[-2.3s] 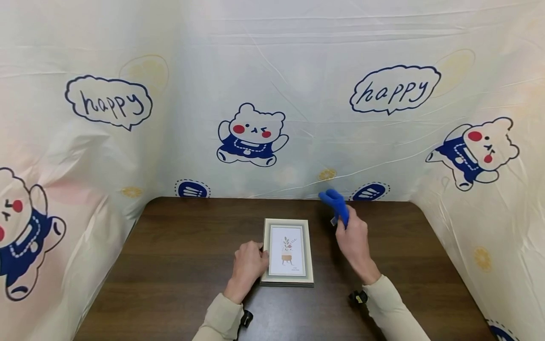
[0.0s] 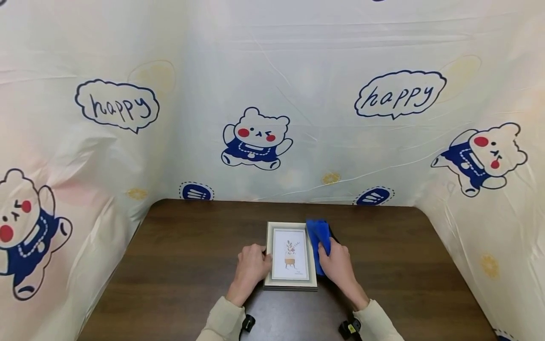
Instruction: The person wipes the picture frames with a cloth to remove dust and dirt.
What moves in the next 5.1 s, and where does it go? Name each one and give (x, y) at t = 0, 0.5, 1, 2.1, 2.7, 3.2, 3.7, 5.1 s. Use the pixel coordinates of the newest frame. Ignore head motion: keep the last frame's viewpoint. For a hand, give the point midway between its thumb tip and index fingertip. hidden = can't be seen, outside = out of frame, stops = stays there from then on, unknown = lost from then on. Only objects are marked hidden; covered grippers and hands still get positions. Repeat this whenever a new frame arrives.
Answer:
blue cleaning cloth: (318, 242) (320, 250) (323, 257) (332, 279) (341, 253) (346, 224) (326, 218) (319, 237)
right hand: (313, 247) (314, 256) (315, 263) (323, 275) (338, 246) (342, 222) (322, 223) (311, 243)

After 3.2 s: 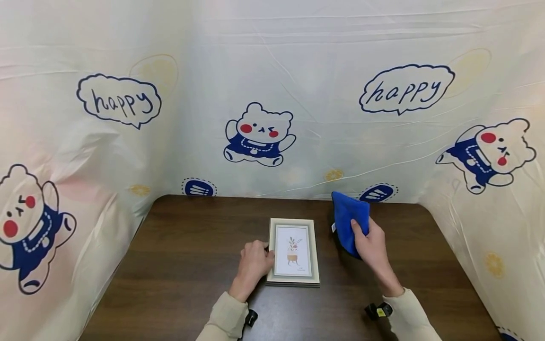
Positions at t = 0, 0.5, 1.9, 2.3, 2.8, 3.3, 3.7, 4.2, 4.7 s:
blue cleaning cloth: (349, 221) (329, 215) (322, 234) (323, 245) (325, 257) (328, 270) (330, 279) (342, 280) (342, 236)
right hand: (345, 220) (324, 220) (314, 240) (315, 250) (317, 262) (319, 274) (320, 281) (335, 275) (337, 232)

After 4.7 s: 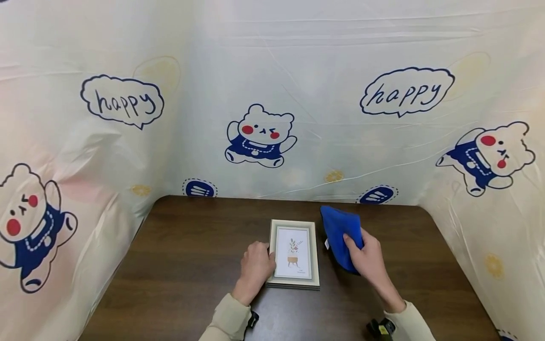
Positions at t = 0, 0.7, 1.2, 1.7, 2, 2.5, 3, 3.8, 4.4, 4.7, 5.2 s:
blue cleaning cloth: (342, 237) (301, 206) (292, 219) (294, 223) (302, 225) (313, 226) (316, 226) (306, 225) (293, 224) (292, 228) (299, 232)
right hand: (337, 233) (297, 209) (273, 229) (275, 237) (283, 239) (295, 238) (298, 239) (285, 238) (275, 232) (272, 241) (277, 248)

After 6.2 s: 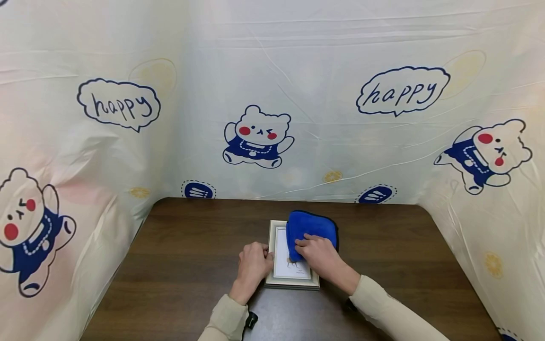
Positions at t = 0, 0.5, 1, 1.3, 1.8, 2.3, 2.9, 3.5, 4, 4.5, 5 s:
blue cleaning cloth: (312, 236) (317, 237) (319, 240) (316, 241) (307, 243) (301, 242) (300, 243) (300, 246) (303, 249) (312, 250) (320, 250)
right hand: (290, 250) (296, 249) (297, 254) (294, 256) (284, 258) (279, 257) (277, 258) (276, 263) (276, 265) (287, 266) (299, 264)

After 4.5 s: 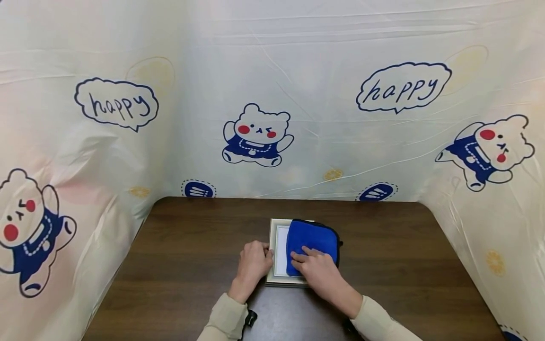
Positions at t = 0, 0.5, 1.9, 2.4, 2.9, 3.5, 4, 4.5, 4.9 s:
blue cleaning cloth: (313, 248) (321, 248) (299, 250) (301, 254) (316, 254) (326, 253) (313, 249) (299, 262) (294, 269)
right hand: (287, 265) (299, 263) (275, 265) (275, 271) (291, 273) (306, 269) (303, 260) (282, 271) (275, 285)

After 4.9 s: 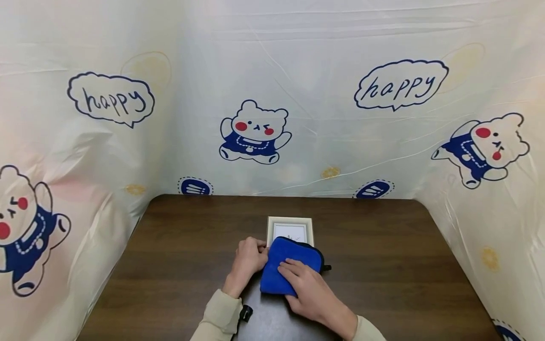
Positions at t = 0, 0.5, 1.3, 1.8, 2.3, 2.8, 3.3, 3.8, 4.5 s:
blue cleaning cloth: (291, 266) (290, 270) (309, 270) (316, 271) (314, 260) (296, 254) (289, 272) (296, 273) (318, 274)
right hand: (272, 281) (271, 285) (292, 280) (301, 281) (316, 267) (295, 262) (270, 285) (279, 285) (301, 286)

